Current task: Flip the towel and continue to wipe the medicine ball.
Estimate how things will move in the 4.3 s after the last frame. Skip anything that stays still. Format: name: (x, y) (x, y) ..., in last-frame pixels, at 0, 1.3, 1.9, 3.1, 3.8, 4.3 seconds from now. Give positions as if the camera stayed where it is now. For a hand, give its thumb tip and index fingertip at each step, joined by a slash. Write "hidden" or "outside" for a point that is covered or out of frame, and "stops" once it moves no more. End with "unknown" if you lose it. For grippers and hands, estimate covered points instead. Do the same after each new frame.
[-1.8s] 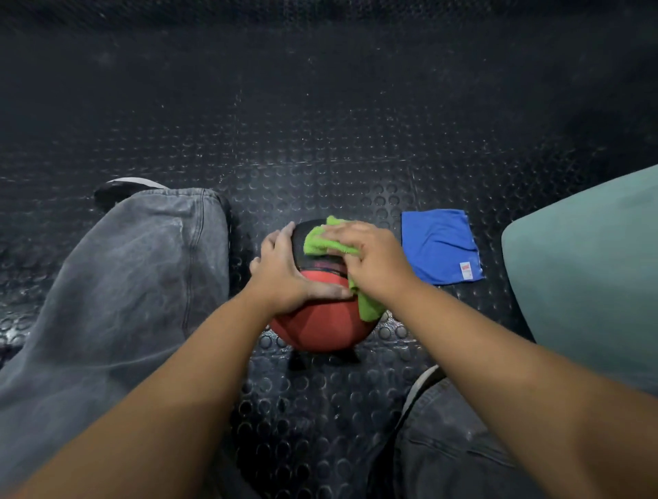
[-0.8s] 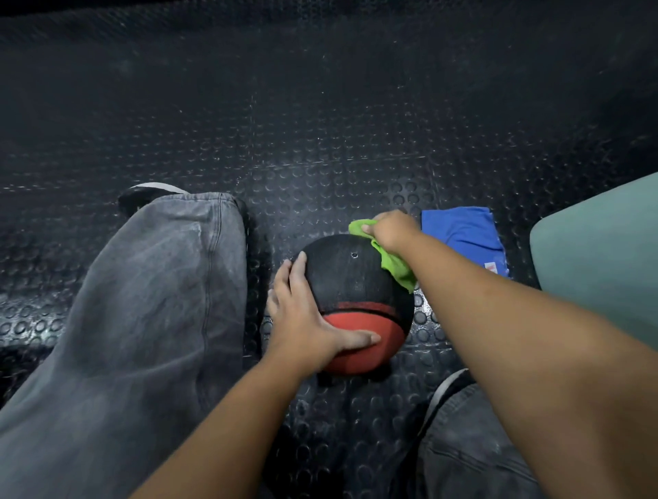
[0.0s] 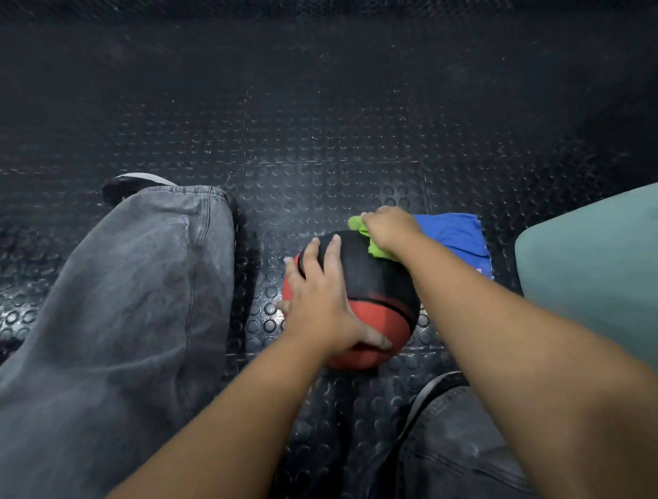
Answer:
red and black medicine ball: (353, 300) (328, 290) (314, 309) (316, 316) (322, 321) (310, 346)
green towel: (370, 237) (415, 309) (314, 257) (307, 260) (361, 261) (339, 284)
left hand: (393, 347)/(334, 235) (339, 305)/(270, 249) (276, 267)/(278, 244) (291, 286)/(283, 262) (279, 301)/(274, 285) (281, 288)/(262, 282)
right hand: (367, 222)/(375, 221) (417, 288)/(417, 283) (317, 227)/(316, 231) (308, 235)/(307, 228) (364, 257)/(358, 257) (341, 278)/(338, 272)

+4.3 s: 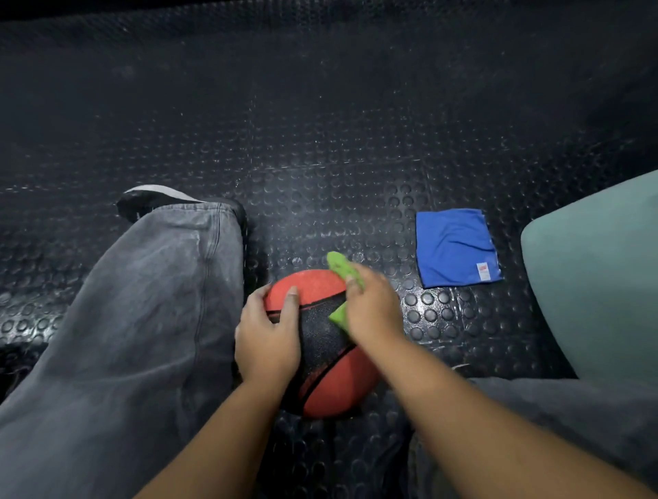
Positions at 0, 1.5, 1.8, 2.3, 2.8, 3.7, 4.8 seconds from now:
red and black medicine ball: (319, 343) (355, 297) (350, 282) (342, 282) (333, 272) (327, 270) (308, 262)
green towel: (344, 283) (419, 281) (382, 240) (403, 256) (372, 234) (418, 241) (329, 209)
left hand: (289, 288)/(271, 283) (369, 323)/(299, 263) (379, 288)/(298, 264) (340, 268)/(296, 261) (324, 248)/(297, 261) (306, 239)/(267, 216) (343, 294)/(283, 224)
right hand: (346, 277)/(343, 271) (417, 261)/(405, 261) (382, 256)/(376, 236) (393, 243)/(387, 249) (379, 214)/(380, 211) (433, 213)/(427, 210) (308, 224)/(322, 217)

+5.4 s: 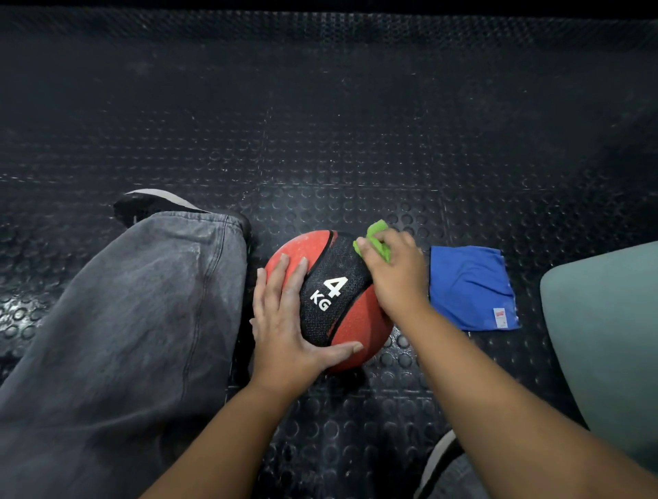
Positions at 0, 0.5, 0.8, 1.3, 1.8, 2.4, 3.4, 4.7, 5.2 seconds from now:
red and black medicine ball: (328, 300) (326, 294) (321, 296) (320, 298) (324, 297) (328, 298) (343, 308) (392, 370) (382, 362)
green towel: (375, 241) (365, 237) (352, 266) (345, 256) (350, 225) (352, 224) (385, 283) (386, 280) (372, 299)
left hand: (363, 345)/(306, 255) (361, 335)/(300, 247) (363, 339)/(302, 251) (363, 334)/(301, 250) (365, 331)/(299, 247) (372, 337)/(305, 252) (389, 364)/(347, 267) (411, 426)/(343, 294) (410, 398)/(342, 287)
right hand: (358, 239)/(367, 242) (353, 221)/(356, 222) (332, 266)/(338, 259) (321, 256)/(330, 250) (332, 216)/(342, 216) (336, 213)/(347, 218) (373, 311)/(381, 279) (375, 266)/(384, 260) (372, 306)/(372, 289)

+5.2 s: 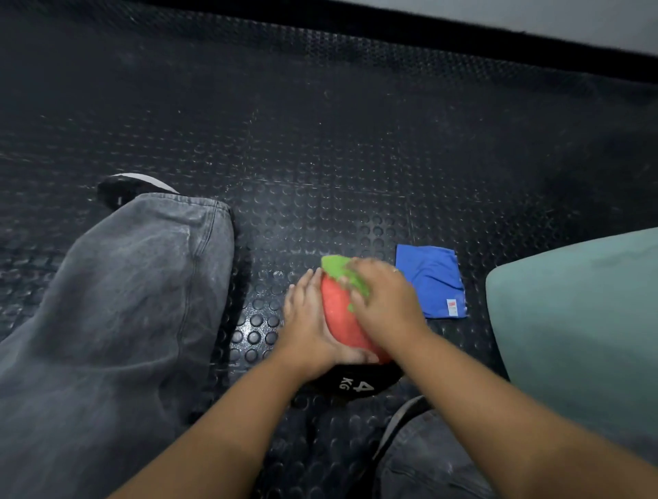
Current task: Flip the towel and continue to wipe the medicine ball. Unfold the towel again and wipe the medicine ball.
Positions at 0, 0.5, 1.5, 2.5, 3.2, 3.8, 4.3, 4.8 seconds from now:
red and black medicine ball: (352, 329) (359, 321) (366, 330) (384, 318) (357, 324) (379, 337) (379, 346) (379, 346)
green towel: (345, 276) (362, 274) (391, 299) (430, 298) (375, 283) (443, 284) (411, 286) (381, 259)
left hand: (373, 355)/(319, 268) (382, 322)/(327, 257) (392, 378)/(327, 275) (405, 342)/(344, 257) (358, 366)/(322, 275) (397, 304)/(353, 259) (353, 251)/(349, 248) (292, 143)/(292, 153)
right hand: (345, 281)/(345, 268) (349, 284)/(349, 273) (382, 288)/(387, 257) (428, 270)/(420, 269) (367, 299)/(363, 279) (448, 254)/(426, 253) (453, 253)/(439, 258) (474, 276)/(467, 255)

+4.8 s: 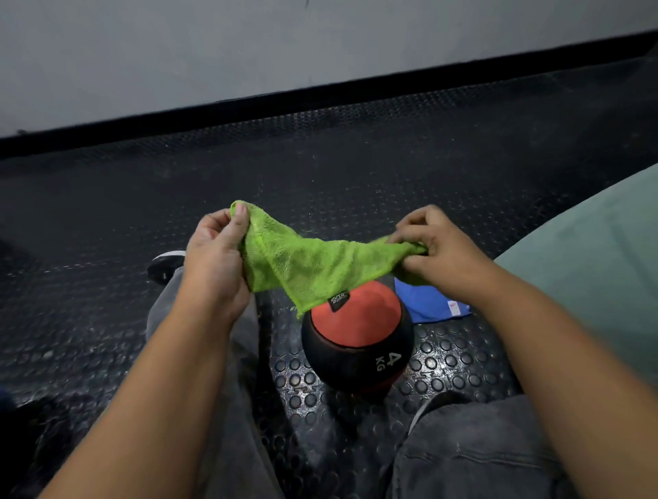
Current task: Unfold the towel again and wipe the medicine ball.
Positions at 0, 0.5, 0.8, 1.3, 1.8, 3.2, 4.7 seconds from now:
red and black medicine ball: (358, 337) (358, 337) (358, 337) (358, 337) (358, 337) (353, 321) (346, 323)
green towel: (319, 263) (348, 262) (359, 257) (371, 279) (362, 246) (360, 265) (353, 277)
left hand: (244, 206)/(244, 211) (284, 246)/(281, 238) (227, 193)/(302, 219) (293, 286)/(301, 261) (280, 202)/(279, 210) (363, 359)/(318, 288) (372, 355)/(327, 281)
right hand: (396, 263)/(381, 248) (438, 178)/(418, 209) (440, 191)/(421, 206) (445, 228)/(417, 209) (447, 183)/(448, 198) (353, 270)/(358, 280) (336, 286)/(350, 278)

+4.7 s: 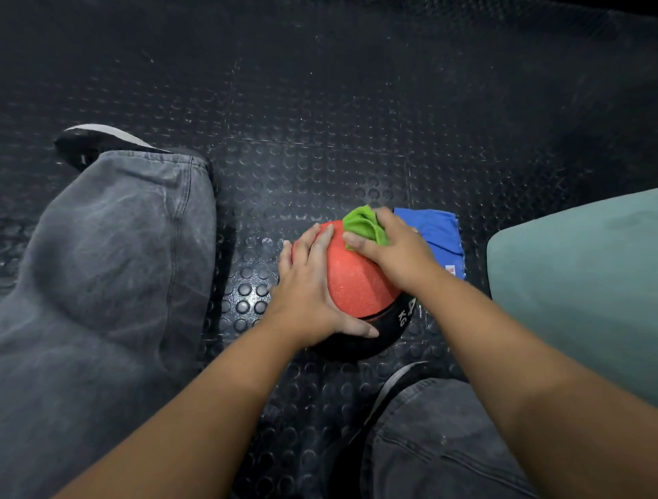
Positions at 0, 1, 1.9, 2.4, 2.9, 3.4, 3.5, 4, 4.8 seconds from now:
red and black medicine ball: (353, 291) (352, 291) (356, 276) (350, 275) (350, 271) (360, 288) (361, 280) (372, 296) (380, 302)
green towel: (365, 226) (370, 214) (375, 197) (370, 246) (365, 196) (377, 205) (380, 200) (388, 212) (420, 231)
left hand: (378, 337)/(329, 224) (386, 339)/(326, 231) (387, 307)/(321, 218) (382, 301)/(316, 217) (380, 291)/(318, 209) (384, 341)/(338, 235) (382, 322)/(339, 220) (400, 361)/(367, 242) (372, 359)/(321, 238)
right hand: (342, 235)/(358, 225) (363, 220)/(369, 221) (362, 199)/(372, 198) (395, 262)/(364, 234) (371, 203)/(373, 208) (370, 211)/(374, 214) (378, 206)/(378, 210) (382, 219)/(385, 220) (416, 236)/(417, 243)

